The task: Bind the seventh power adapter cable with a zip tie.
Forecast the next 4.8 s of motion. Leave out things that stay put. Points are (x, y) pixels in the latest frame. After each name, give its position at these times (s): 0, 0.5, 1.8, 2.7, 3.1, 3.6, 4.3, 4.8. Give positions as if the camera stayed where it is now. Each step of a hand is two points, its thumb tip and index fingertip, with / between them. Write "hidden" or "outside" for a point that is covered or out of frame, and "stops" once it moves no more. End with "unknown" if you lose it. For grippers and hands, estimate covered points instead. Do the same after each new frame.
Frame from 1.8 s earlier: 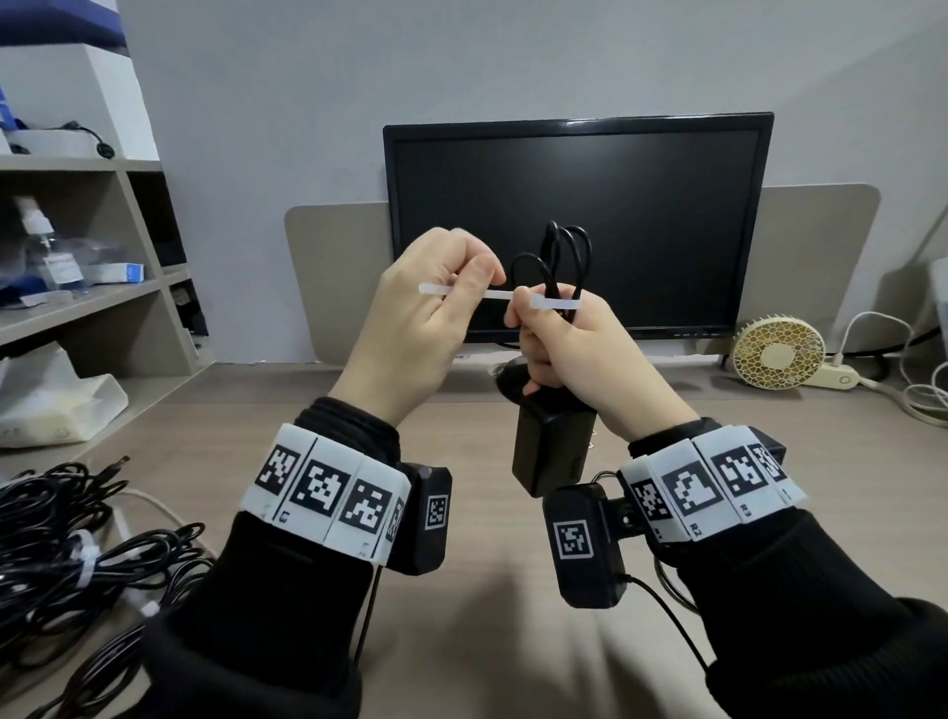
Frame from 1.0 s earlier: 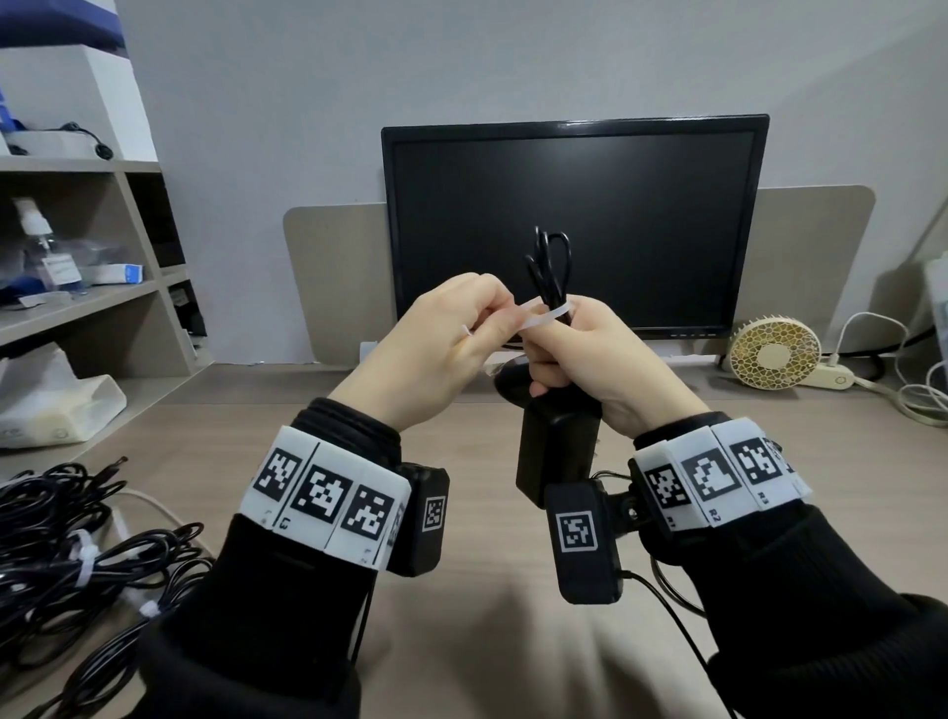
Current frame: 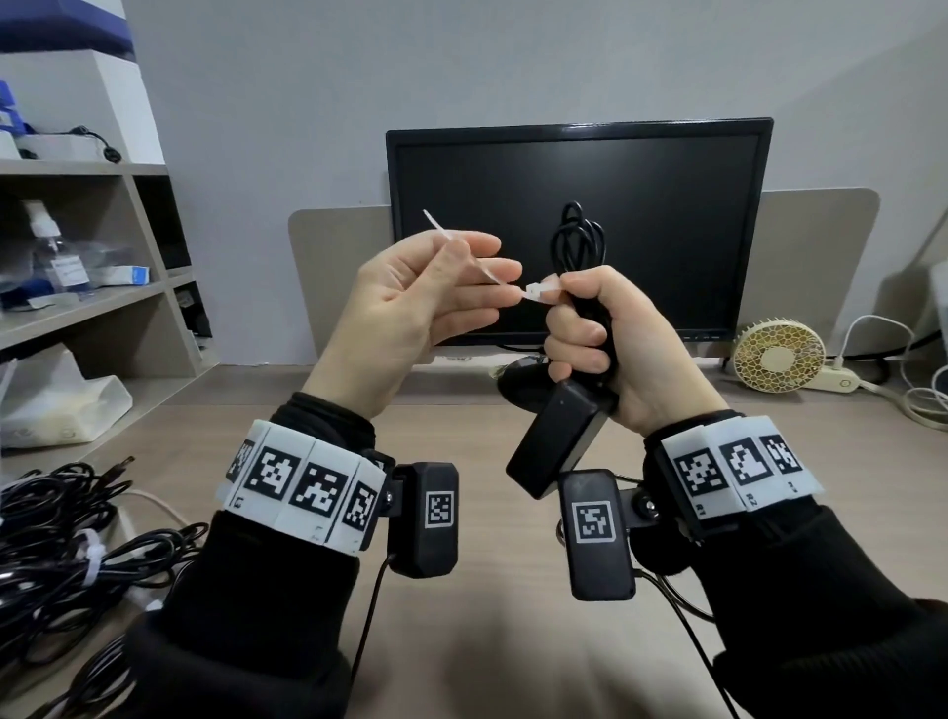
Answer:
black power adapter with cable: (560, 430) (558, 431) (559, 435) (566, 436) (563, 440) (564, 435) (560, 444) (598, 421)
white zip tie: (511, 286) (526, 328) (524, 336) (529, 338) (522, 347) (519, 340) (615, 289) (531, 314)
left hand: (463, 246)/(494, 257) (506, 317)/(497, 346) (510, 319)/(505, 345) (513, 327)/(509, 353) (516, 332)/(503, 361) (510, 306)/(491, 341) (532, 324)/(535, 361) (444, 312)/(443, 347)
right hand: (560, 282)/(557, 298) (558, 290)/(553, 302) (548, 304)/(552, 314) (549, 306)/(547, 320) (538, 315)/(539, 329) (518, 316)/(527, 334) (520, 299)/(543, 343) (555, 286)/(597, 323)

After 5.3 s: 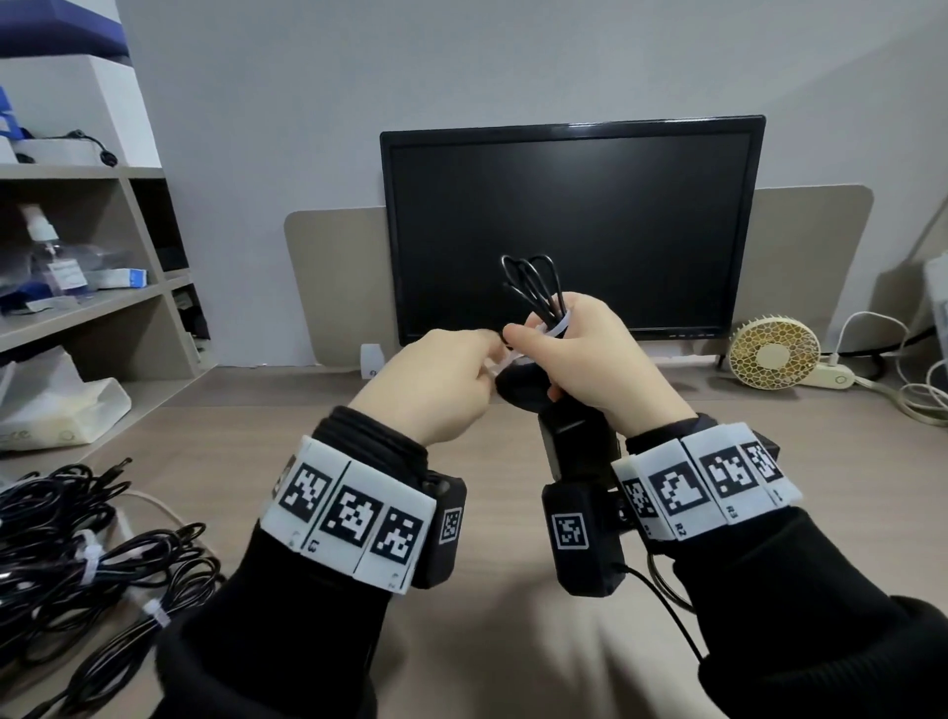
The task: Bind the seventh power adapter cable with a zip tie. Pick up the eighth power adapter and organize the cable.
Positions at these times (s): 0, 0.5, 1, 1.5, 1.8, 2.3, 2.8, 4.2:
black power adapter with cable: (578, 437) (583, 431) (575, 425) (590, 411) (478, 429) (37, 419) outside hidden
white zip tie: (554, 328) (556, 310) (551, 294) (499, 312) (410, 288) (80, 236) outside hidden
left hand: (482, 369)/(510, 359) (514, 291)/(511, 350) (528, 276)/(465, 343) (441, 292)/(439, 339) (377, 352)/(343, 330) outside outside (644, 464)/(630, 455)
right hand: (506, 329)/(529, 342) (504, 305)/(530, 340) (513, 284)/(544, 328) (538, 272)/(550, 301) (446, 286)/(467, 308) (155, 306)/(142, 327) outside/(46, 482) (675, 384)/(664, 390)

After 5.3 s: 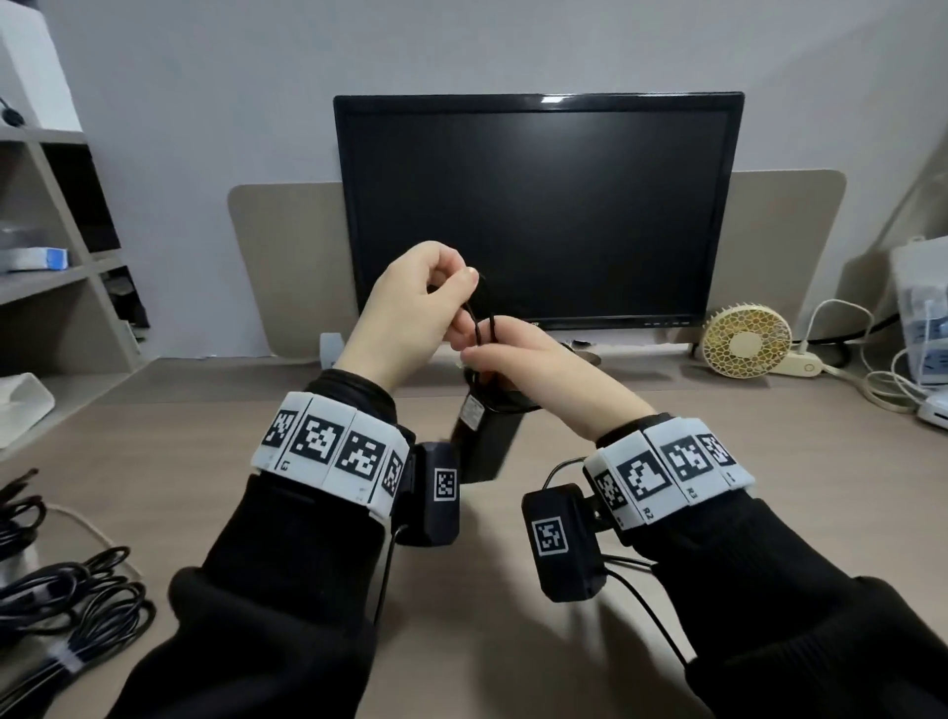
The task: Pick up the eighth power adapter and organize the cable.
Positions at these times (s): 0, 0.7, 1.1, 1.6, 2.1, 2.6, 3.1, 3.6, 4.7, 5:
black power adapter with cable: (486, 430) (541, 405) (538, 389) (571, 343) (589, 408) (561, 436) (545, 429) (550, 406) (580, 414) (563, 426)
left hand: (467, 271)/(467, 285) (566, 357)/(532, 360) (511, 370)/(496, 371) (460, 366)/(461, 393) (434, 311)/(432, 333) (463, 277)/(472, 296) (498, 291)/(498, 284) (538, 340)/(537, 347) (471, 286)/(483, 295) (486, 268)/(494, 279)
right hand: (457, 352)/(456, 357) (551, 287)/(522, 289) (560, 286)/(532, 281) (635, 264)/(610, 240) (556, 302)/(527, 313) (480, 335)/(476, 352) (485, 313)/(490, 345) (547, 285)/(548, 301) (540, 289)/(544, 316) (475, 331)/(486, 334)

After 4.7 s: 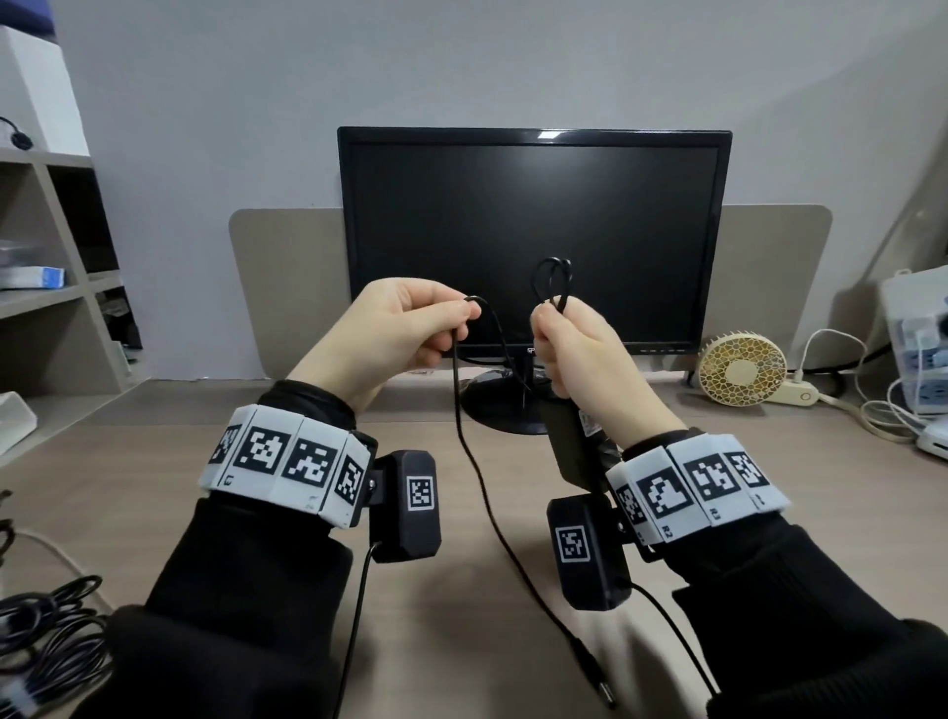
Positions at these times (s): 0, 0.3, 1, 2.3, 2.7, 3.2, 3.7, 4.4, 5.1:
black power adapter with cable: (578, 437) (560, 449) (551, 428) (508, 456) (522, 458) (510, 448) (503, 454) (519, 446) (530, 452)
white zip tie: (259, 535) (259, 535) (259, 535) hidden hidden hidden (353, 523) (362, 300) (429, 309)
left hand: (468, 307)/(480, 316) (483, 290)/(491, 300) (539, 379)/(541, 370) (478, 275)/(491, 321) (482, 276)/(511, 312) (447, 291)/(455, 323) (328, 546)/(284, 541) (375, 313)/(391, 317) (469, 307)/(453, 299)
right hand: (536, 312)/(541, 339) (471, 352)/(482, 356) (548, 297)/(540, 323) (477, 334)/(462, 348) (465, 356)/(454, 372) (482, 327)/(487, 354) (469, 322)/(472, 347) (478, 313)/(481, 336) (503, 336)/(504, 294)

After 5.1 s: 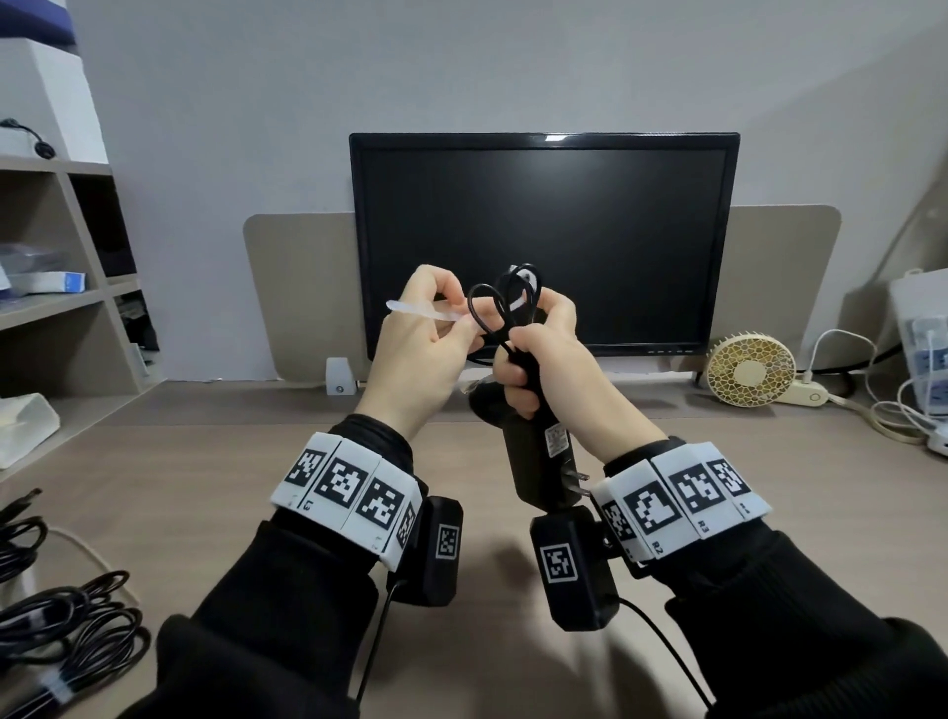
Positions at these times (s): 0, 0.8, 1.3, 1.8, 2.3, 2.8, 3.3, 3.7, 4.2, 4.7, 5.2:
black power adapter with cable: (541, 452) (552, 437) (568, 451) (546, 440) (552, 443) (542, 438) (527, 449) (530, 450) (557, 453) (566, 446) (534, 461)
white zip tie: (444, 314) (470, 326) (515, 299) (514, 331) (514, 338) (519, 336) (509, 349) (509, 354) (512, 368) (515, 349) (567, 294)
left hand: (481, 311)/(466, 304) (483, 325)/(484, 315) (527, 313)/(529, 330) (501, 337)/(499, 351) (496, 334)/(501, 352) (489, 325)/(504, 341) (483, 332)/(498, 346) (489, 334)/(501, 330) (501, 338)/(512, 349) (490, 307)/(487, 340) (502, 307)/(520, 336)
right hand: (514, 339)/(515, 298) (545, 316)/(517, 311) (521, 324)/(517, 342) (525, 315)/(531, 327) (533, 298)/(531, 332) (554, 282)/(531, 315) (529, 297)/(506, 325) (528, 302)/(506, 329) (521, 322)/(515, 350) (510, 305)/(532, 351) (507, 303)/(522, 345)

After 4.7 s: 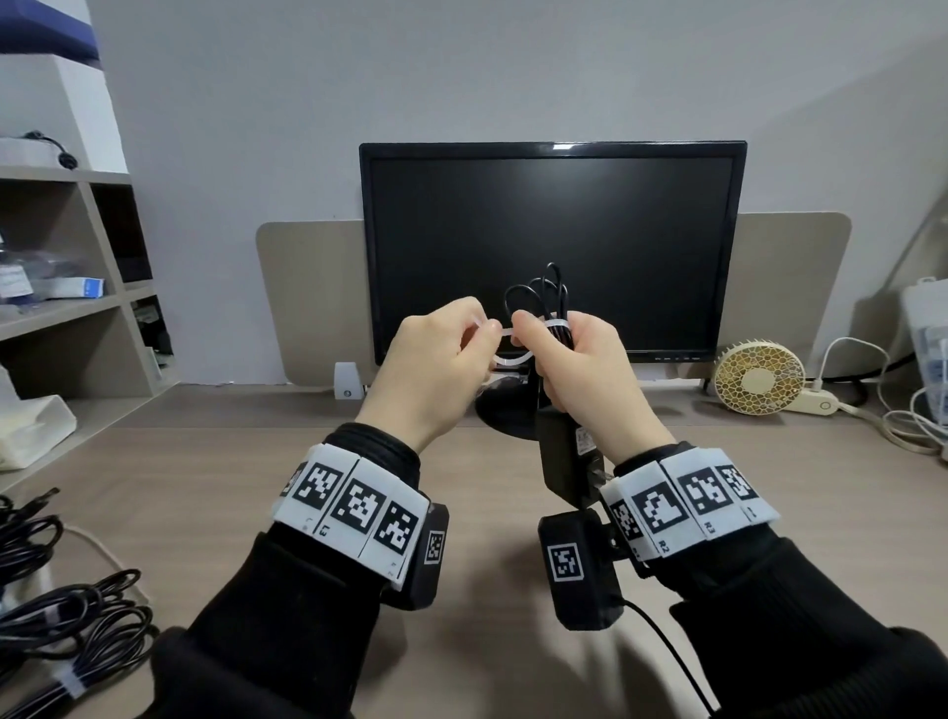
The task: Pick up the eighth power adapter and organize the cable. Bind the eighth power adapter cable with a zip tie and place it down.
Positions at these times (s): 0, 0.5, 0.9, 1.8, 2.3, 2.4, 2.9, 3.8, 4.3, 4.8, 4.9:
black power adapter with cable: (569, 452) (536, 467) (519, 464) (565, 456) (591, 444) (590, 446) (576, 441) outside outside outside outside
white zip tie: (518, 356) (570, 302) (562, 299) (540, 335) (531, 342) (529, 344) (504, 334) (23, 461) outside outside outside
left hand: (494, 314)/(490, 347) (505, 314)/(523, 343) (496, 347)/(498, 378) (518, 320)/(508, 349) (517, 336)/(483, 384) (513, 335)/(475, 382) (479, 334)/(461, 381) outside outside outside outside
right hand: (514, 312)/(536, 357) (510, 311)/(525, 352) (496, 332)/(541, 350) (500, 335)/(525, 367) (544, 326)/(553, 350) (539, 328)/(550, 355) (521, 321)/(539, 347) (122, 541)/(99, 535) outside outside outside

